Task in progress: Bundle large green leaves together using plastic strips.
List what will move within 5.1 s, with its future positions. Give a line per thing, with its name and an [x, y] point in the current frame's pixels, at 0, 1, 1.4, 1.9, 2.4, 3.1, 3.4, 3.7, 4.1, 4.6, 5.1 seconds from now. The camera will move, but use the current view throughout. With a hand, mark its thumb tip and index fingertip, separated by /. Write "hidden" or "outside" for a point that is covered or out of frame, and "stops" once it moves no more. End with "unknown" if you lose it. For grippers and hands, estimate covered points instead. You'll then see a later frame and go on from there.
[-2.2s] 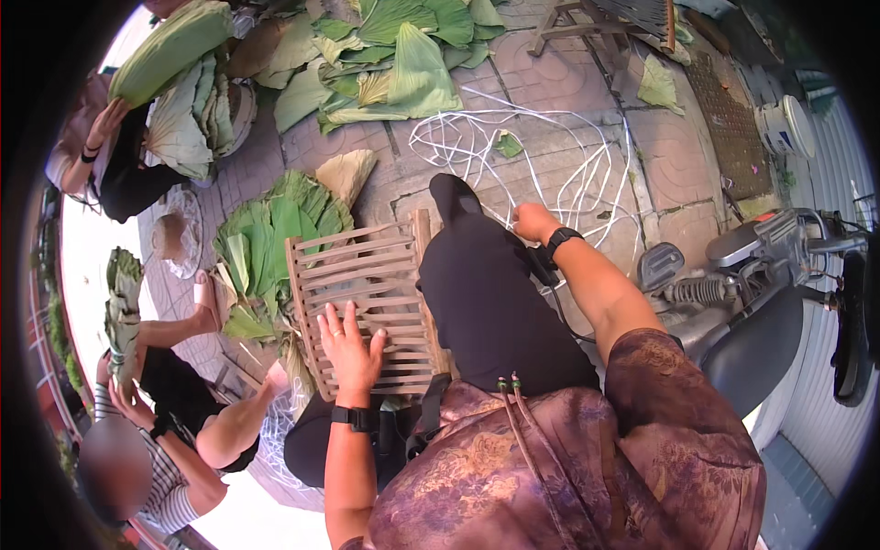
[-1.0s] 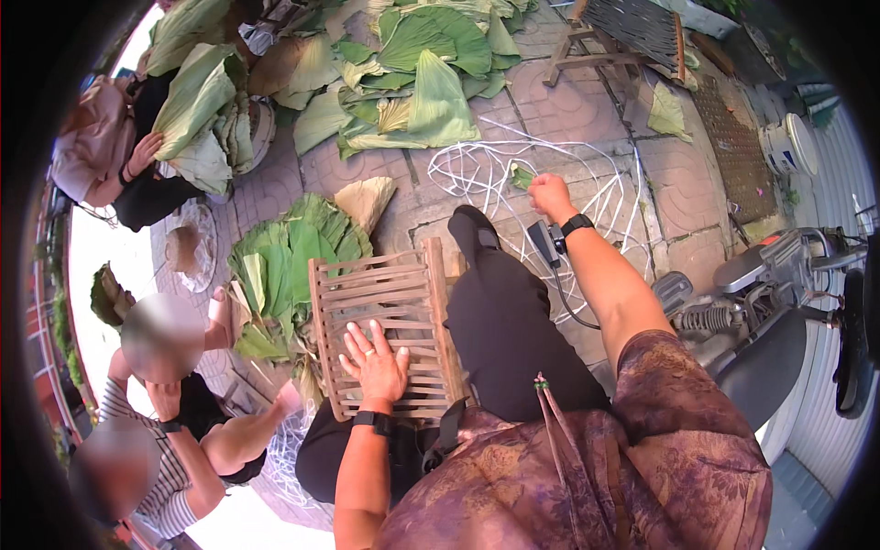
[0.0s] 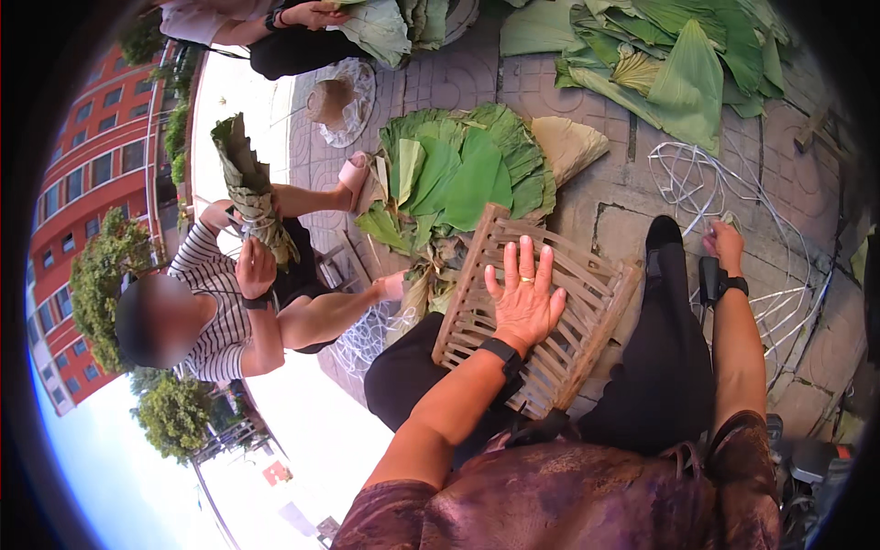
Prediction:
white plastic strip: [720, 220] [406, 433] [397, 435] [370, 376] hidden [554, 134] [577, 162] [572, 188] [549, 193] [526, 198] [528, 206]
left hand: [562, 292]/[544, 246] [352, 372]/[367, 393] [313, 377]/[320, 384] [361, 367]/[377, 383] [323, 332]/[322, 326] [313, 271]/[282, 262] [400, 251]/[369, 218] [471, 251]/[440, 202] [452, 212]/[455, 199] [459, 213]/[440, 223] [484, 202]/[459, 201]
right hand: [712, 222]/[712, 221] [418, 464]/[412, 435] [615, 533]/[674, 513] [473, 452]/[461, 387] unknown

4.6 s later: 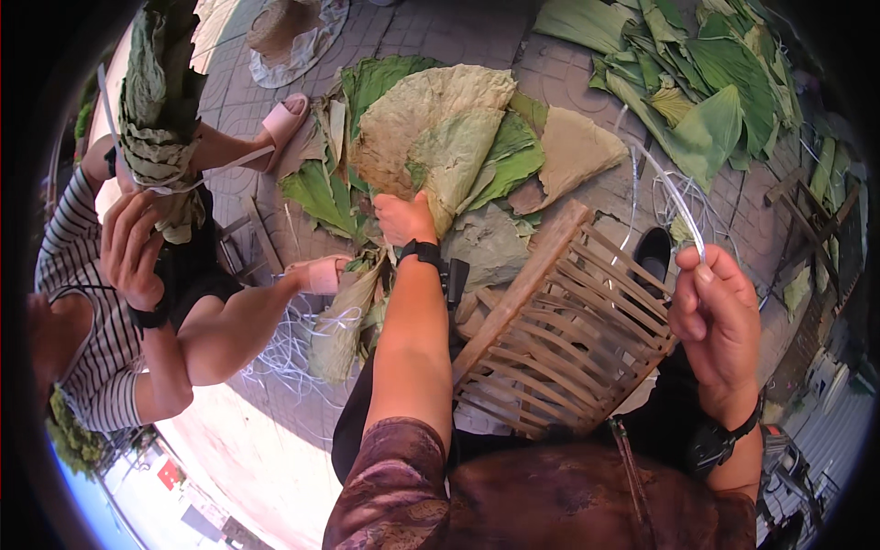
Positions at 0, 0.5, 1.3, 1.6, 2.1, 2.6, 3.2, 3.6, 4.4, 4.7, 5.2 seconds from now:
white plastic strip: [694, 236] [695, 246] [746, 271] [762, 242] [781, 366] [547, 346] [757, 344] [585, 337] [638, 368] [658, 380] [556, 376]
bundle of large green and dried leaves: [437, 142] [439, 136] [383, 119] [564, 218] [620, 354] [607, 339] [594, 300] [576, 347] [594, 455] [584, 430] [648, 401]
left hand: [420, 196]/[392, 206] [459, 187]/[423, 182] [366, 185]/[351, 173] [465, 295]/[473, 262] [545, 371]/[551, 344] [534, 339]/[525, 307] [532, 331]/[525, 300] [544, 361]/[531, 334] [565, 466]/[579, 406] [572, 430]/[572, 385] [576, 405]/[543, 366]
right hand: [703, 268]/[683, 257] [694, 273]/[674, 264] [734, 283]/[711, 268] [750, 246]/[738, 229] [762, 379]/[762, 358] [576, 366]/[561, 346] [754, 335]/[739, 313] [572, 355]/[556, 337] [596, 435]/[577, 405] [648, 388]/[629, 373] [579, 403]/[586, 390]

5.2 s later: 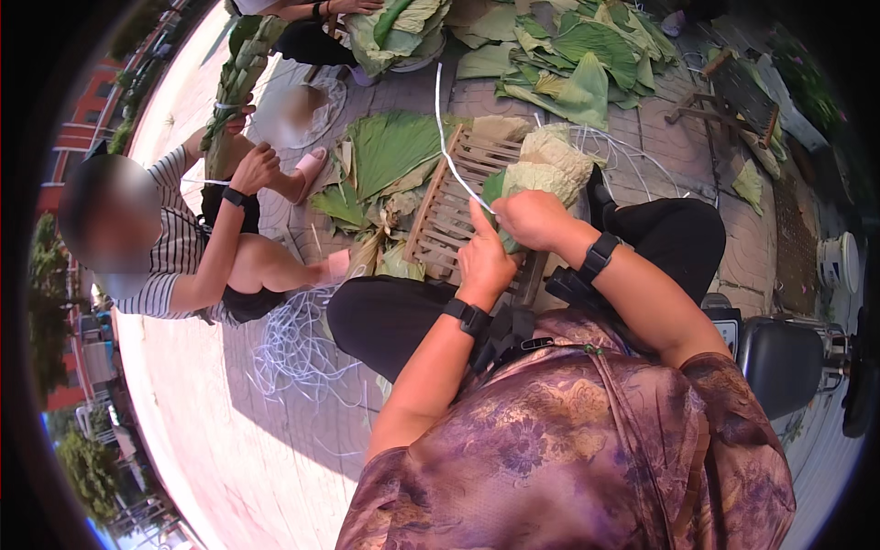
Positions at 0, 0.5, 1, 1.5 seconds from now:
white plastic strip: [474, 195] [469, 238] [469, 230] [470, 228]
left hand: [522, 254]/[471, 204] [518, 265]/[479, 219] [525, 260]/[487, 228] [523, 258]/[496, 236]
right hand: [502, 217]/[509, 216] [516, 239]/[517, 237] [518, 238]/[511, 234] [518, 238]/[510, 233]

